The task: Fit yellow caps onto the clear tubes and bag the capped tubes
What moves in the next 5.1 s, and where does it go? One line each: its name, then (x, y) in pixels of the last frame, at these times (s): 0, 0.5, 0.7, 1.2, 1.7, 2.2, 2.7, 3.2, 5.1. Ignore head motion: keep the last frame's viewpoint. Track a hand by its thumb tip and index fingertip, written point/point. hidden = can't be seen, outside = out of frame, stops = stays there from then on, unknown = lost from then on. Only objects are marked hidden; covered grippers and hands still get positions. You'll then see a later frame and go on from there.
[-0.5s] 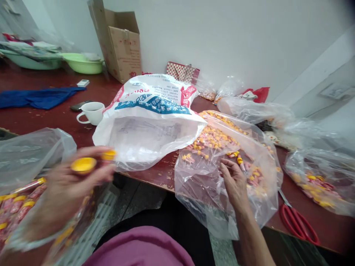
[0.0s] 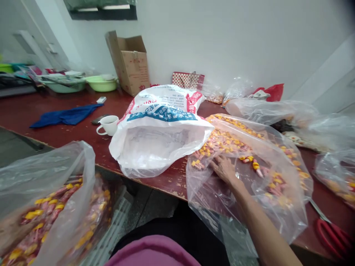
clear tube: hidden hidden hidden hidden hidden (149, 142) (192, 193) (188, 202) (161, 139)
yellow cap with pink insert: hidden hidden hidden hidden hidden (234, 162) (225, 175) (193, 199) (162, 136)
right hand: (211, 160)/(211, 158) (211, 155)/(211, 150) (210, 145)/(207, 143) unknown

